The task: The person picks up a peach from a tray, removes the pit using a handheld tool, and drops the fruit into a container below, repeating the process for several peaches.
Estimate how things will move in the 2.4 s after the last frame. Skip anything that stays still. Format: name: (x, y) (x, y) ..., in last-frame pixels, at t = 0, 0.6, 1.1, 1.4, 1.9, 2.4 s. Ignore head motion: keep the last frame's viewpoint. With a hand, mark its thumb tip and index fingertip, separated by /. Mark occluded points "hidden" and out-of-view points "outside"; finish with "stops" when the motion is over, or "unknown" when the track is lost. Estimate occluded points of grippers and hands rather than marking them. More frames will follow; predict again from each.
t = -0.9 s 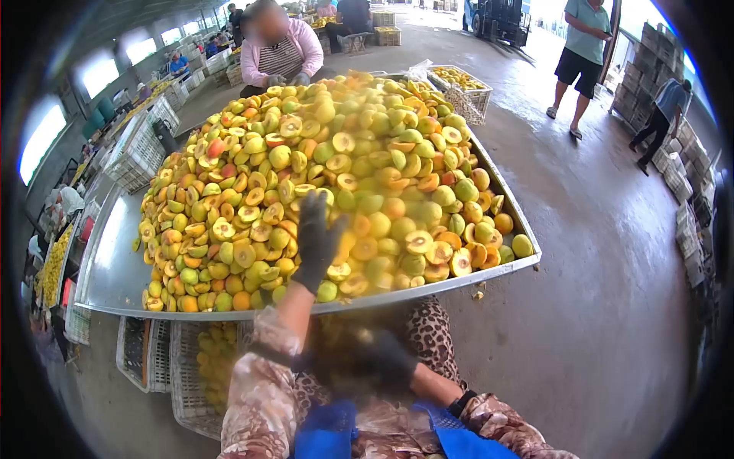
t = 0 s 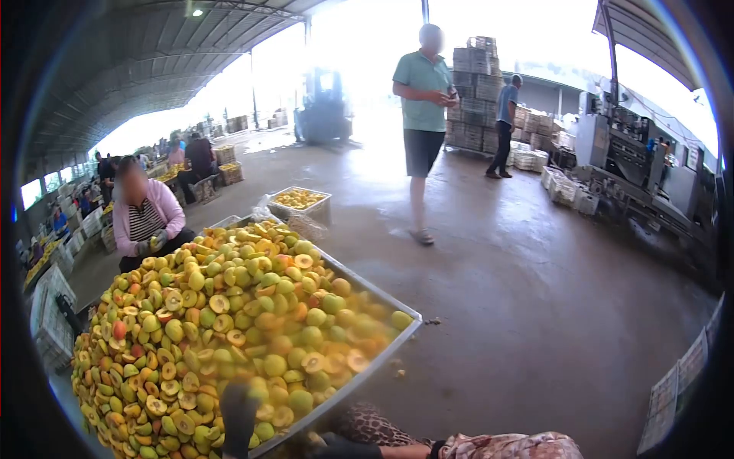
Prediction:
yellow peach half: hidden hidden (266, 433) (271, 446) (276, 453) outside
small pitting tool: (315, 439) (305, 440) (295, 441) (298, 450) (301, 457) hidden
left hand: (257, 402)/(250, 394) (254, 424)/(271, 409) (257, 437)/(259, 417) (243, 442)/(262, 428) (250, 449)/(266, 437) outside
right hand: (309, 456)/(315, 458) (294, 425)/(299, 411) (297, 456)/(290, 445) outside/(294, 453) outside/(288, 458) outside

